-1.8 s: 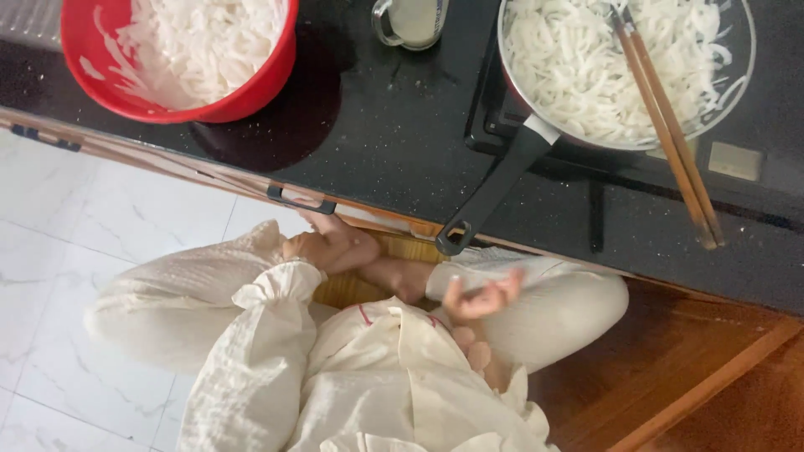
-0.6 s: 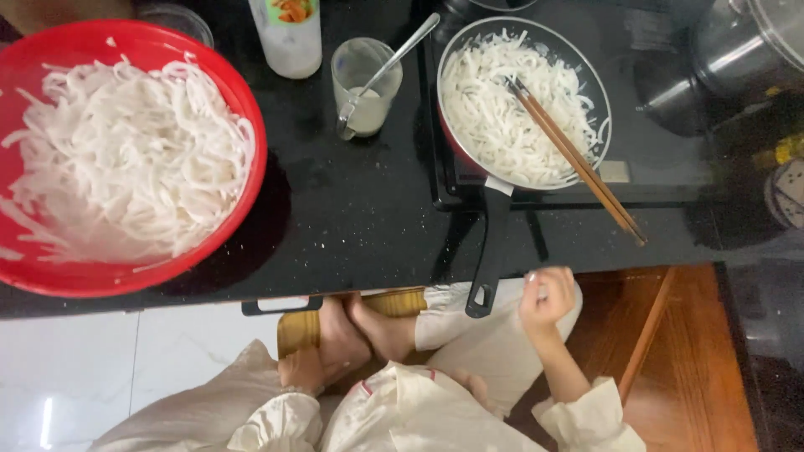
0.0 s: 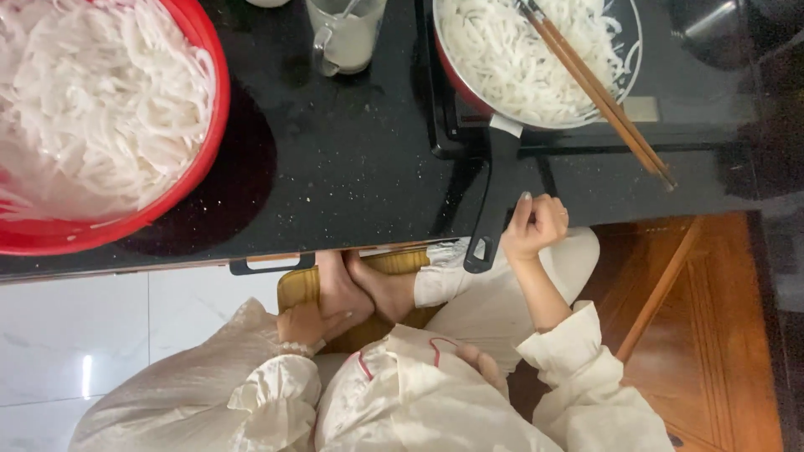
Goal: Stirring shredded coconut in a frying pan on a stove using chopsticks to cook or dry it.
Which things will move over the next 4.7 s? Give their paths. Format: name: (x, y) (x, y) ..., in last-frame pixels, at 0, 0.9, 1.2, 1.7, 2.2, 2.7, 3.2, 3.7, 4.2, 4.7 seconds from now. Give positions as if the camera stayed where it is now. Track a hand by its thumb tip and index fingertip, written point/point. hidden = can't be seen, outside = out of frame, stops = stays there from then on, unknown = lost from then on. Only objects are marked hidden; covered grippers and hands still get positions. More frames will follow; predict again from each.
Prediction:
pair of wooden chopsticks: (597, 93) (597, 93) (597, 93) (597, 93) (597, 93) (614, 45) (714, 41) (628, 17) (615, 61) (595, 78)
frying pan with silver rim and black handle: (538, 44) (538, 44) (538, 44) (538, 44) (538, 44) (538, 44) (536, 10) (540, 1) (544, 0) outside
batch of white shredded coconut: (528, 50) (528, 50) (528, 50) (528, 50) (528, 50) (528, 50) (559, 1) (540, 3) outside outside
left hand: (346, 313)/(315, 319) (322, 313)/(293, 320) (318, 317)/(299, 320) (409, 309)/(383, 287) (411, 339)/(411, 321) (423, 246)/(419, 258) (484, 196)/(501, 202) (482, 210)/(501, 221) (483, 228)/(502, 226) (480, 225)/(500, 221)
right hand: (535, 188)/(522, 221) (548, 202)/(539, 231) (556, 211)/(556, 236) (553, 206)/(550, 232) (541, 184)/(541, 212) (664, 101)/(701, 85) outside (675, 22)/outside (673, 67)/(653, 53) (669, 85)/(653, 68)

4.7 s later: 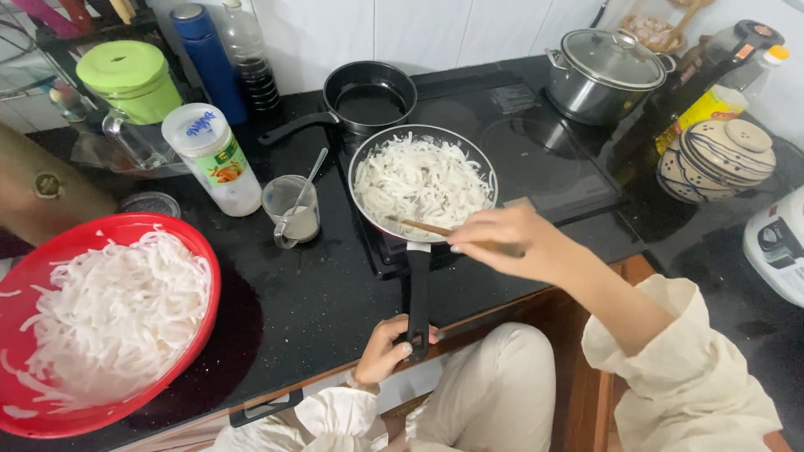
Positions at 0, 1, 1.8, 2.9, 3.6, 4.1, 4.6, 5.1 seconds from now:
pair of wooden chopsticks: (455, 235) (473, 206) (469, 216) (470, 191) (444, 241) (484, 191) (516, 227) (476, 200)
right hand: (468, 246)/(454, 242) (482, 221)/(471, 215) (479, 230)/(467, 224) (471, 201)/(463, 195) (452, 255)/(439, 252) (487, 204)/(478, 196) (518, 236)/(504, 229) (481, 210)/(470, 203)

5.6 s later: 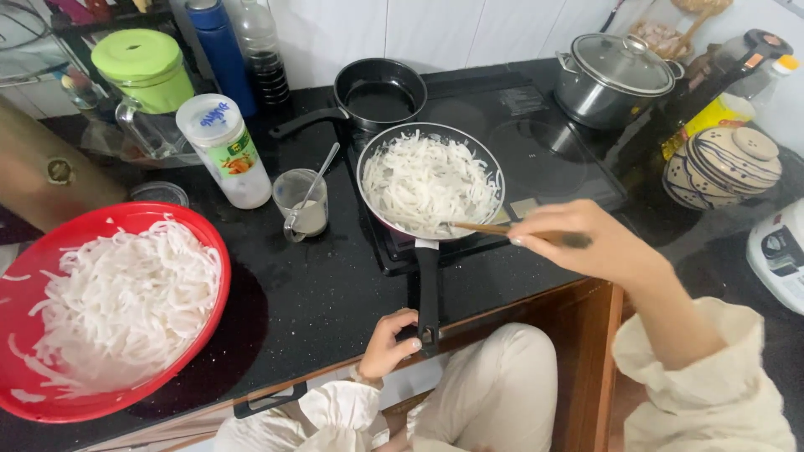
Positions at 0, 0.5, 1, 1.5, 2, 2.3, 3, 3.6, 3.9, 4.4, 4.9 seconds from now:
pair of wooden chopsticks: (515, 232) (484, 205) (465, 199) (513, 218) (539, 184) (522, 198) (458, 220) (541, 213) (496, 209) (523, 169) (473, 151)
left hand: (423, 346)/(429, 330) (422, 346)/(429, 334) (424, 346)/(430, 334) (422, 347)/(426, 338) (422, 348)/(427, 335) (422, 348)/(428, 334) (423, 345)/(429, 331) (423, 346)/(428, 331) (423, 345)/(430, 330) (423, 354)/(430, 332) (435, 358)/(431, 333)
right hand: (525, 247)/(511, 238) (492, 219)/(479, 210) (472, 210)/(462, 203) (518, 226)/(509, 217) (544, 182)/(540, 181) (531, 199)/(527, 192) (470, 234)/(459, 229) (548, 222)/(541, 215) (508, 217)/(501, 208) (532, 164)/(529, 161) (476, 154)/(470, 150)

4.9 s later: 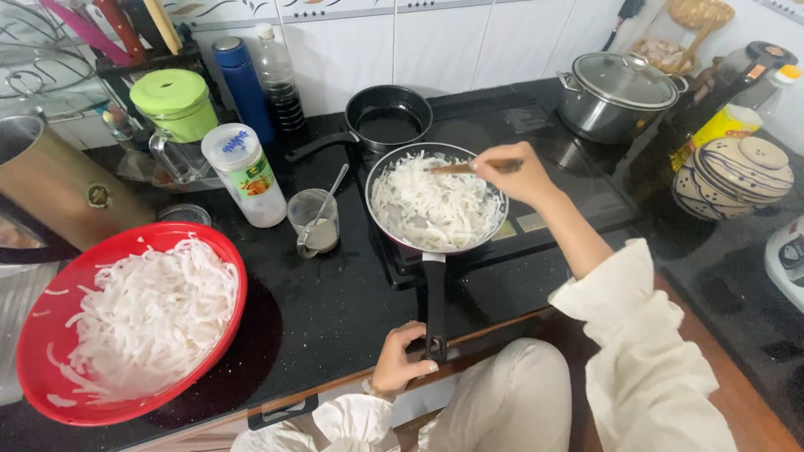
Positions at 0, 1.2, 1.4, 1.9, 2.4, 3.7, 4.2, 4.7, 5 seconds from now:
pair of wooden chopsticks: (475, 167) (430, 184) (403, 185) (475, 169) (515, 241) (472, 218) (464, 241) (495, 198) (517, 209)
left hand: (442, 370)/(438, 346) (442, 371)/(436, 348) (443, 373)/(436, 350) (438, 368)/(434, 349) (437, 371)/(437, 347) (437, 369)/(446, 343) (436, 369)/(443, 347) (438, 366)/(438, 348) (435, 348)/(447, 327)
right hand: (478, 170)/(472, 166) (438, 178)/(433, 184) (405, 179)/(399, 185) (475, 168)/(469, 166) (526, 258)/(506, 250) (469, 220)/(465, 224) (474, 241)/(473, 243) (489, 202)/(483, 198) (523, 218)/(517, 211)

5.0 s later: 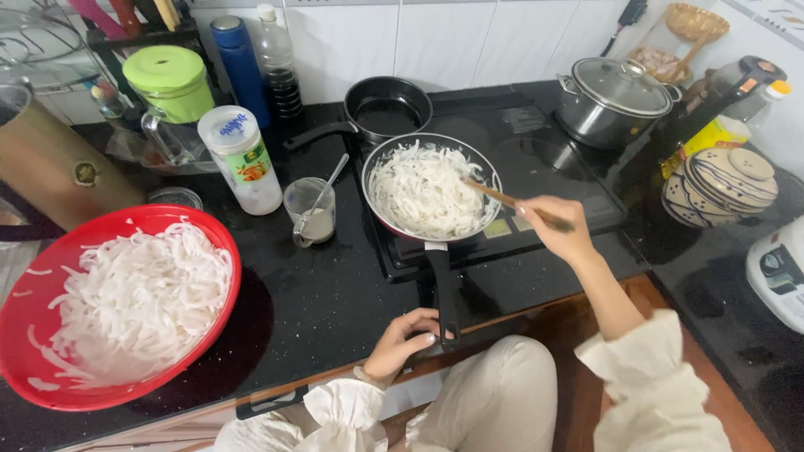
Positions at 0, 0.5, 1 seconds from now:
pair of wooden chopsticks: (516, 205) (497, 235) (485, 226)
left hand: (431, 340)/(443, 319) (443, 313)/(446, 291) (442, 314)/(447, 294)
right hand: (522, 214)/(517, 206) (507, 250)/(495, 239) (495, 241)/(484, 230)

